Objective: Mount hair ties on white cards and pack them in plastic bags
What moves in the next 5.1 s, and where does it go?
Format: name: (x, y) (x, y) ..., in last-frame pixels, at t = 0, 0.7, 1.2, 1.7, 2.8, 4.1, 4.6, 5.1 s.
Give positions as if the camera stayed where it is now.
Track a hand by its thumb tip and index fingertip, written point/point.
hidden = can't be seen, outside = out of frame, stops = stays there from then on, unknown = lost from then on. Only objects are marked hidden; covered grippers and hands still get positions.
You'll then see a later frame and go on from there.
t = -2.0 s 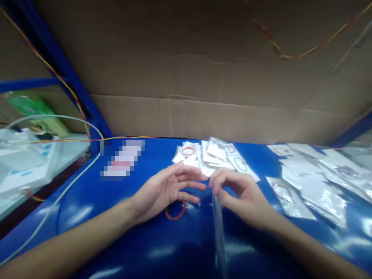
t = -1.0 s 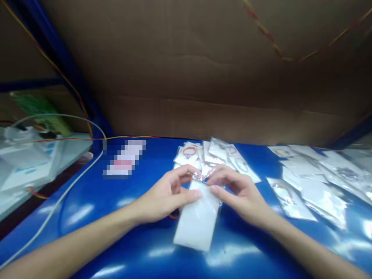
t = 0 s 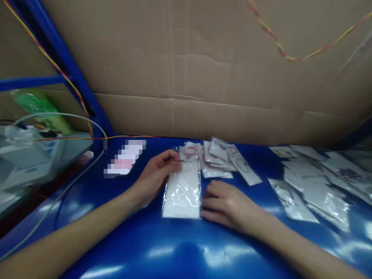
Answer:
red hair tie: (190, 204) (211, 192) (220, 192) (215, 188) (211, 195) (208, 194) (201, 210) (189, 210)
clear plastic bag with white card: (183, 188) (184, 203) (196, 234) (197, 233) (176, 227) (204, 224) (197, 229) (186, 232)
left hand: (185, 167)/(177, 163) (189, 168)/(183, 173) (210, 198)/(203, 206) (209, 194)/(202, 203) (208, 186)/(204, 197) (207, 188)/(203, 191) (206, 188)/(199, 188) (200, 180)/(196, 191)
right hand: (200, 217)/(202, 211) (214, 200)/(213, 201) (211, 200)/(210, 198) (209, 206)/(212, 201) (204, 210)/(197, 212) (208, 204)/(210, 187) (209, 203)/(205, 197) (210, 235)/(195, 196)

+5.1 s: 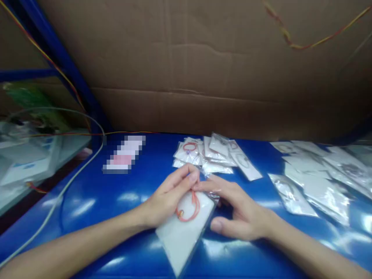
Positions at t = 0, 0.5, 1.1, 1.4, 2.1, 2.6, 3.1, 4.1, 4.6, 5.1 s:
red hair tie: (188, 205) (178, 223) (199, 197) (199, 197) (200, 195) (199, 197) (202, 199) (201, 193) (194, 175) (187, 148)
clear plastic bag with white card: (185, 227) (183, 231) (202, 197) (202, 194) (203, 192) (202, 195) (205, 198) (205, 191) (197, 174) (189, 148)
left hand: (200, 175)/(195, 186) (201, 178)/(198, 189) (200, 174)/(188, 158) (197, 178)/(198, 162) (199, 175)/(201, 174) (199, 170)/(199, 175) (206, 181)/(196, 180) (198, 173)/(200, 176) (190, 160)/(188, 158) (185, 150)/(179, 139)
right hand: (209, 229)/(194, 191) (204, 225)/(193, 210) (214, 182)/(220, 155) (215, 179)/(210, 165) (214, 176)/(214, 175) (213, 175)/(212, 174) (209, 181)/(211, 188) (212, 176)/(210, 182) (206, 188)/(210, 199) (204, 184)/(203, 196)

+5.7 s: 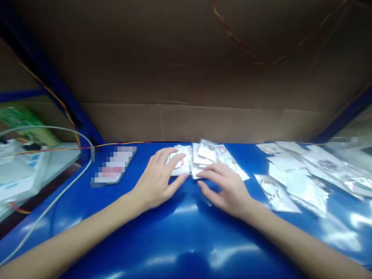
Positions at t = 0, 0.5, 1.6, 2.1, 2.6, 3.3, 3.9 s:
white card in clear sleeve: hidden hidden (303, 184) (306, 174) (283, 162) (190, 182) (189, 193)
left hand: (185, 173)/(185, 155) (190, 206)/(186, 163) unknown
right hand: (202, 184)/(197, 178) (197, 194)/(198, 160) (278, 198)/(273, 186) (295, 182)/(285, 174) (292, 154)/(288, 154) (200, 187)/(192, 171) (200, 188)/(207, 169)

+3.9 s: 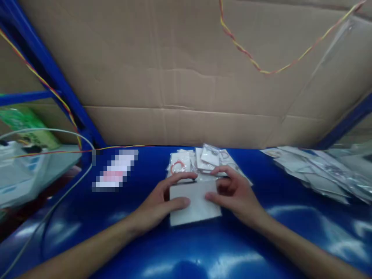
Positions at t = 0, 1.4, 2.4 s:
white card in clear sleeve: (195, 201) (193, 212) (194, 211)
left hand: (193, 201)/(196, 181) (202, 206)/(204, 190) (202, 207)/(205, 194)
right hand: (205, 196)/(211, 175) (206, 200)/(202, 192) (209, 196)/(205, 197)

